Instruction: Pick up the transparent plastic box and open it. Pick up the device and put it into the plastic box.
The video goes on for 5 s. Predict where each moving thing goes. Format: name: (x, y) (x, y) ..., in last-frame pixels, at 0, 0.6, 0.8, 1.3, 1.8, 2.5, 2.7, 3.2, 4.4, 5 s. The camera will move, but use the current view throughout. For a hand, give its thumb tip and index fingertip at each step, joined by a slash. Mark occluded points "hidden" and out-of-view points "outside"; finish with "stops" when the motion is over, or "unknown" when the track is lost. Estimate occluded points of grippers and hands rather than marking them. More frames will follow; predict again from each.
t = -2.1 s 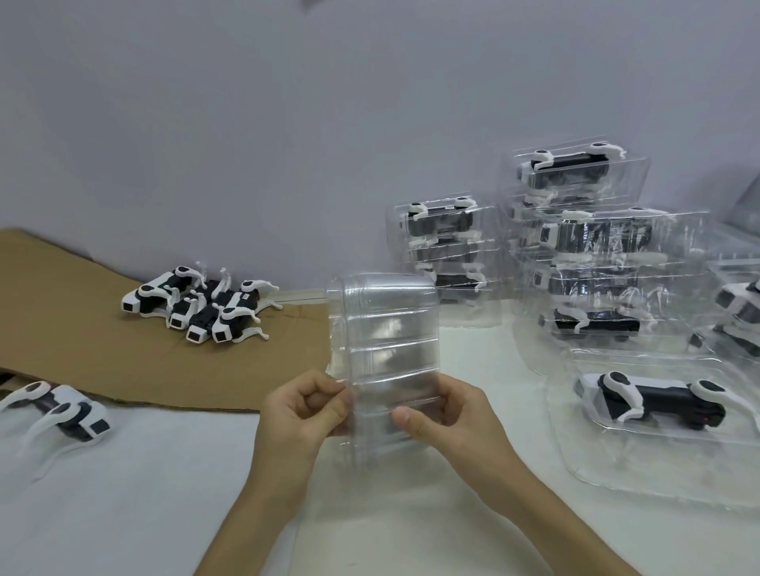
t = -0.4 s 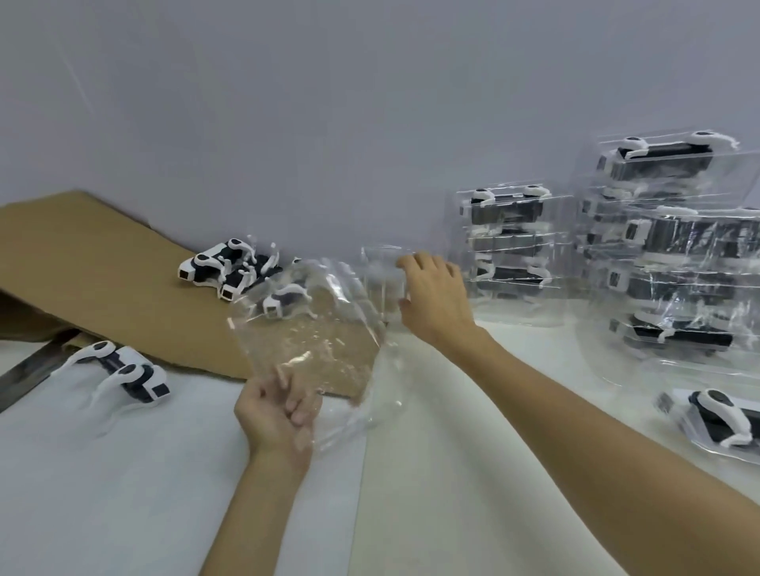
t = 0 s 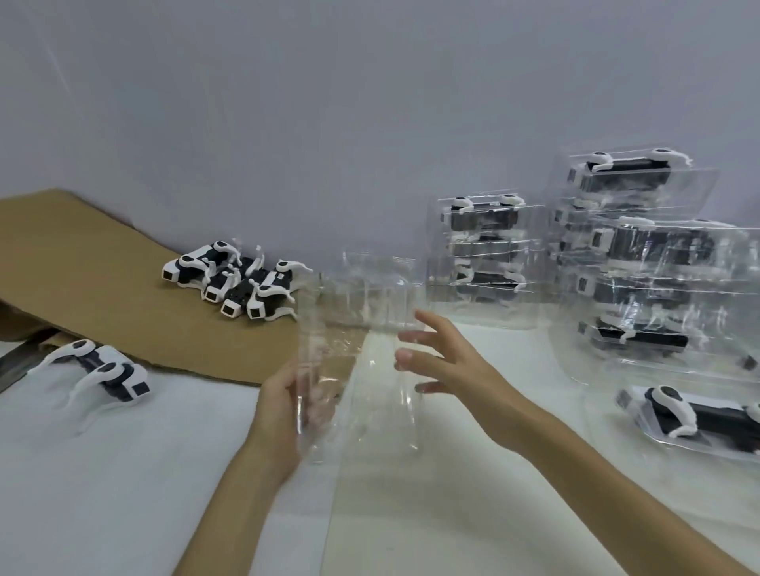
clear plastic box: (359, 368) (497, 397) (510, 431) (510, 431) (510, 431) (510, 431) (510, 431) (510, 431) (491, 445) (471, 436)
black and white robot dog: (274, 293) (274, 293) (274, 293) (274, 293) (280, 289) (296, 313) (290, 334) (367, 321) (489, 379) (470, 412)
left hand: (322, 372)/(325, 374) (418, 440)/(396, 445) (381, 459)/(361, 491) (340, 385)/(354, 383) (305, 290)/(303, 289) (295, 315)/(320, 309) (286, 330)/(307, 322) (315, 328)/(356, 314) (435, 413)/(441, 360) (400, 376)/(404, 352)
right hand: (398, 354)/(406, 304) (514, 387)/(524, 361) (537, 381)/(542, 367) (447, 493)/(438, 431) (470, 452)/(450, 425) (473, 450)/(453, 426) (466, 449)/(447, 423) (467, 428)/(452, 430) (527, 373)/(524, 347) (549, 401)/(506, 356)

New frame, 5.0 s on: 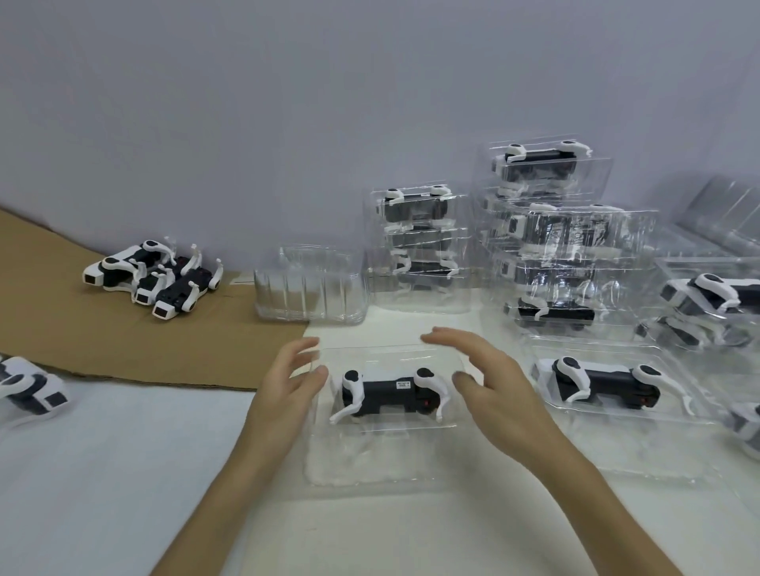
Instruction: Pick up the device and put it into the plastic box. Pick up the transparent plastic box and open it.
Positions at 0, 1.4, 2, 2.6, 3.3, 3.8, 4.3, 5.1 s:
clear plastic box: (388, 416) (380, 386) (389, 389) (391, 397) (413, 354) (388, 196) (417, 169) (417, 171)
black and white robot dog: (389, 394) (374, 363) (386, 369) (389, 376) (411, 336) (391, 178) (412, 156) (414, 165)
left hand: (325, 365)/(328, 342) (351, 393)/(308, 312) (318, 361)/(317, 326) (338, 383)/(339, 335) (303, 360)/(323, 338) (302, 360)/(323, 344) (305, 370)/(322, 354) (302, 365)/(316, 352)
right hand: (461, 377)/(421, 338) (424, 369)/(449, 320) (436, 354)/(456, 316) (387, 438)/(397, 377) (406, 370)/(398, 317) (386, 210)/(380, 167) (411, 172)/(405, 144) (331, 248)/(322, 228)

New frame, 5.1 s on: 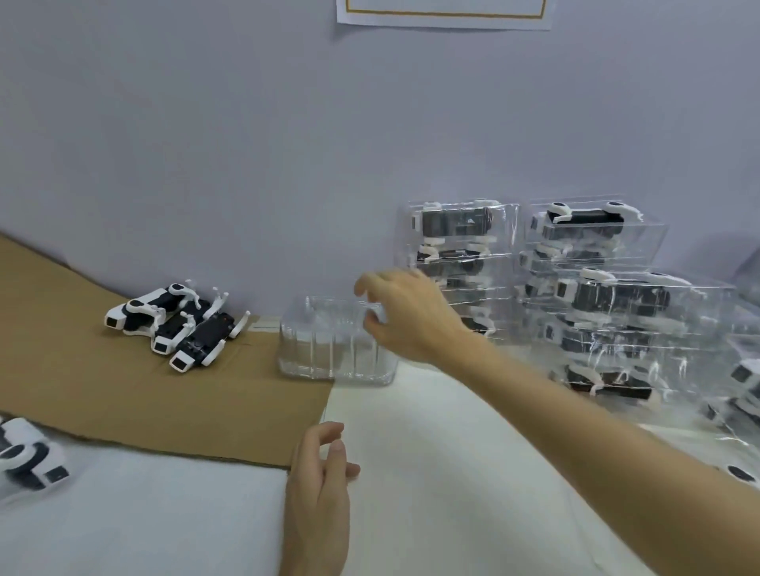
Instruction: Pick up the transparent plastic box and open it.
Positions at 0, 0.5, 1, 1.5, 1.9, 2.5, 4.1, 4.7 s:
stack of clear plastic trays: (336, 342) (327, 376) (417, 413) (410, 417) (404, 409) (307, 400) (338, 333) (338, 333)
clear plastic box: hidden hidden hidden hidden hidden (553, 414) (473, 402) (475, 503)
left hand: (333, 442)/(350, 428) (315, 419)/(326, 419) (398, 473)/(402, 444) (387, 463)/(400, 446) (372, 455)/(383, 443) (267, 438)/(294, 430) (346, 397)/(352, 379) (303, 419)/(320, 405)
right hand: (369, 309)/(360, 286) (330, 364)/(349, 350) (426, 463)/(441, 433) (431, 458)/(440, 438) (430, 460)/(452, 451) (469, 449)/(476, 434) (430, 489)/(431, 440) (467, 452)/(456, 411)

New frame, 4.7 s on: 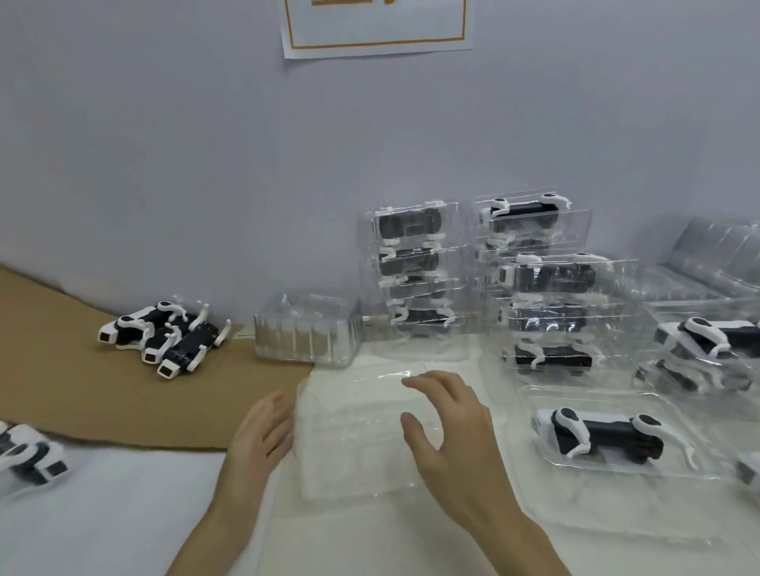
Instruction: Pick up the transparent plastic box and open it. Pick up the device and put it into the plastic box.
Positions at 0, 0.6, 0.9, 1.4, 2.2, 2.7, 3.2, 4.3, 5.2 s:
clear plastic box: (370, 430) (349, 435) (343, 456) (343, 456) (343, 456) (343, 456) (343, 456) (373, 476) (367, 489)
black and white robot dog: (191, 349) (191, 349) (191, 349) (206, 340) (266, 380) (335, 415) (348, 406) (381, 427) (377, 398)
left hand: (271, 402)/(288, 391) (315, 422)/(304, 381) (304, 399)/(293, 378) (231, 355)/(230, 336) (238, 364)/(245, 339) (289, 407)/(302, 375) (291, 441)/(317, 404) (328, 419)/(332, 416) (309, 398)/(314, 381)
right hand: (405, 414)/(397, 381) (414, 423)/(417, 366) (410, 410)/(408, 379) (443, 406)/(422, 399) (448, 406)/(427, 407) (383, 415)/(399, 362) (393, 410)/(392, 377) (404, 438)/(395, 400) (403, 414)/(400, 368)

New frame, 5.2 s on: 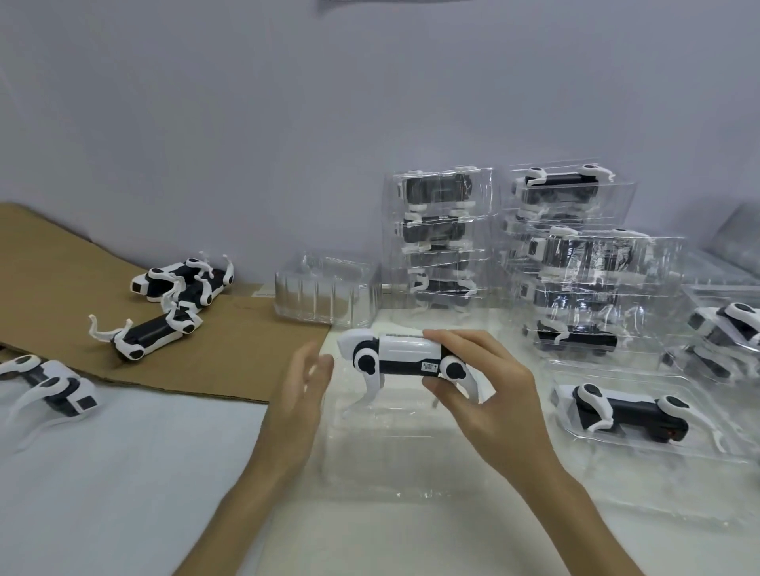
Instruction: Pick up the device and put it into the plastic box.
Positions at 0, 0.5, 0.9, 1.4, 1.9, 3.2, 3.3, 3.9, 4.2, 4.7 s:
black and white robot dog: (401, 359) (367, 356) (388, 362) (396, 360) (474, 333) (461, 329) (497, 324) (417, 354) (405, 394) (411, 400)
left hand: (332, 354)/(335, 340) (347, 369)/(343, 336) (383, 391)/(371, 346) (402, 394)/(363, 338) (379, 382)/(325, 325) (366, 372)/(385, 354) (333, 367)/(355, 355) (355, 394)/(362, 365) (354, 388)/(347, 360) (346, 393)/(355, 404)
right hand: (426, 377)/(426, 331) (402, 396)/(418, 315) (426, 383)/(422, 343) (401, 389)/(417, 313) (463, 340)/(467, 321) (449, 329)/(410, 327) (483, 329)/(449, 324) (435, 391)/(434, 348) (437, 401)/(428, 373) (441, 400)/(432, 378)

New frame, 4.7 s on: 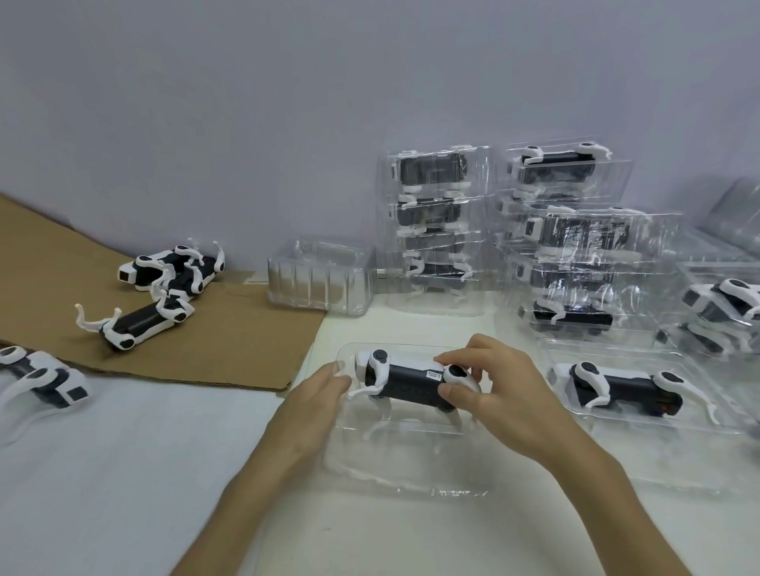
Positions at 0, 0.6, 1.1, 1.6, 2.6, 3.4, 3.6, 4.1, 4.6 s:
clear plastic box: (407, 422) (403, 416) (404, 415) (405, 382) (402, 365) (407, 383) stops
black and white robot dog: (410, 382) (410, 381) (410, 391) (406, 362) (405, 352) (409, 363) (409, 363) (406, 361) (399, 362)
left hand: (344, 377)/(353, 389) (363, 371)/(351, 351) (343, 385)/(368, 364) (344, 348)/(350, 330) (306, 336)/(325, 326) (341, 362)/(345, 337) (359, 373)/(343, 333) (354, 373)/(349, 348) (351, 373)/(349, 348)
right hand: (440, 382)/(431, 360) (435, 364)/(431, 335) (468, 340)/(456, 351) (466, 327)/(447, 326) (446, 349)/(446, 348) (461, 351)/(482, 320) (413, 377)/(412, 337) (396, 415)/(390, 370) (394, 419)/(396, 354)

